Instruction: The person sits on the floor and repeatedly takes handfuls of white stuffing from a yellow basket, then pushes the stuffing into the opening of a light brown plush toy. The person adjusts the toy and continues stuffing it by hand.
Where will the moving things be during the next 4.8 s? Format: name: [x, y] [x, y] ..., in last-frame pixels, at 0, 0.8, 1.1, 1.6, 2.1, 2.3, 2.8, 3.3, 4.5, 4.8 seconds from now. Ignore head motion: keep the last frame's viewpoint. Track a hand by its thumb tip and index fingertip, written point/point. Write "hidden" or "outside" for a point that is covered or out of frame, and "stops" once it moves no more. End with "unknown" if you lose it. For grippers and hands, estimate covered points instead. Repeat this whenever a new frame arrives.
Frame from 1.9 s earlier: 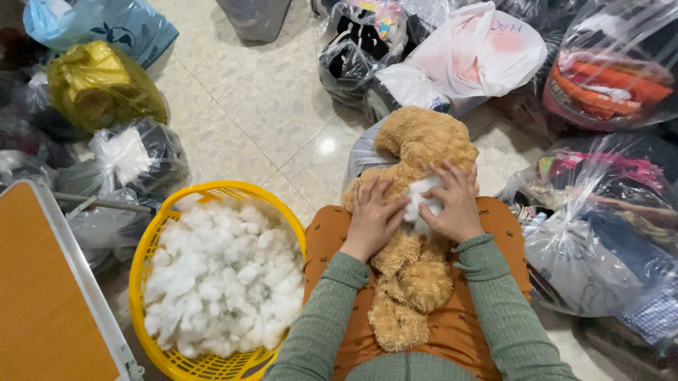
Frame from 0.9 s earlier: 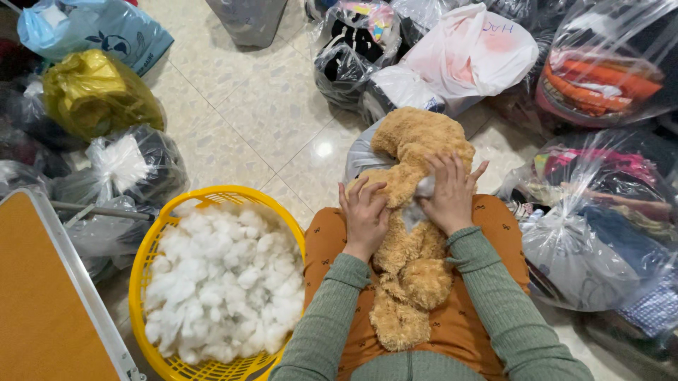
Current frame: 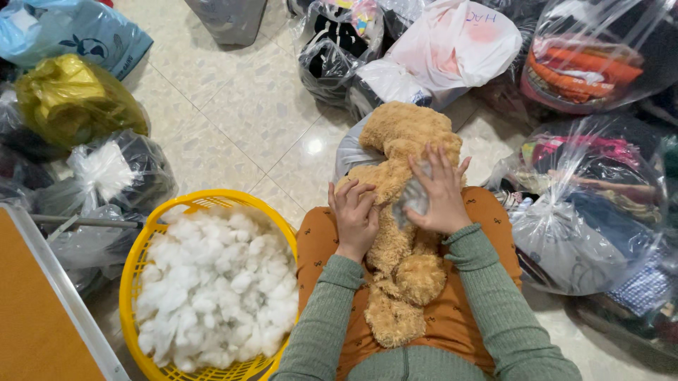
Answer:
handful of white stuffing: [415, 193] [417, 185] [429, 182] [419, 187] [425, 180] [424, 186] [418, 190] [422, 187] [418, 185] hidden
left hand: [372, 206]/[376, 198] [377, 204]/[379, 198] [376, 203]/[379, 197] [378, 202]/[380, 196] [375, 204]/[378, 196] [375, 204]/[378, 197] [378, 204]/[379, 197] [377, 205]/[379, 198] [380, 207]/[382, 200] [387, 209]/[389, 204]
right hand: [405, 210]/[411, 158] [422, 183]/[422, 151] [448, 170]/[447, 157] [424, 182]/[424, 162] [435, 174]/[436, 163] [435, 180]/[436, 174] [427, 186]/[425, 171] [438, 175]/[435, 149] [414, 194]/[421, 157] [445, 154]/[444, 156]

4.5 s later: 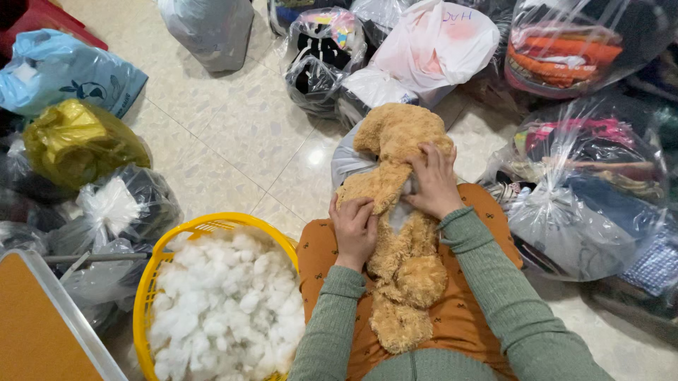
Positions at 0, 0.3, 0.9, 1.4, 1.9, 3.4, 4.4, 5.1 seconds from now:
left hand: [372, 213]/[373, 206] [378, 214]/[379, 209] [375, 213]/[377, 205] [376, 212]/[376, 204] [379, 215]/[381, 207] [385, 220]/[373, 183] [384, 218]/[378, 206] [385, 219]/[380, 208]
right hand: [406, 196]/[406, 159] [430, 154]/[429, 155] [425, 190]/[419, 157] [423, 177]/[421, 155] [431, 164]/[422, 152] [426, 179]/[435, 140] [419, 171]/[442, 137] [422, 173]/[408, 136]

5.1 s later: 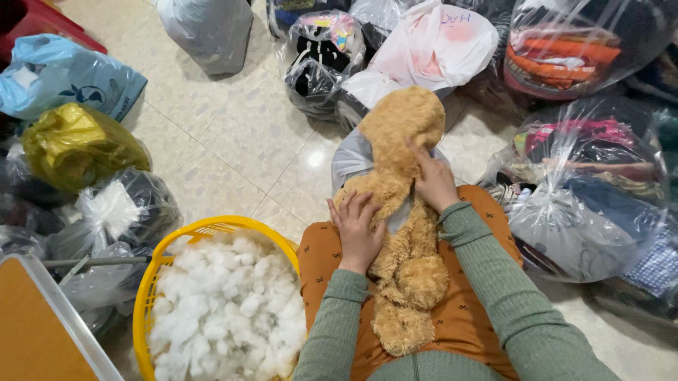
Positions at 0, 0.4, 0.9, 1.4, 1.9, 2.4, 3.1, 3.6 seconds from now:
left hand: [386, 221]/[380, 210] [384, 220]/[380, 207] [384, 221]/[379, 208] [383, 220]/[378, 206] [386, 220]/[378, 198] [390, 219]/[388, 207] [382, 217]/[381, 202] [373, 215]/[362, 191]
right hand: [422, 175]/[408, 137] [422, 173]/[427, 156] [409, 177]/[431, 128] [415, 174]/[419, 132] [408, 183]/[432, 138] [424, 165]/[425, 146] [418, 176]/[436, 136] [420, 189]/[414, 181]

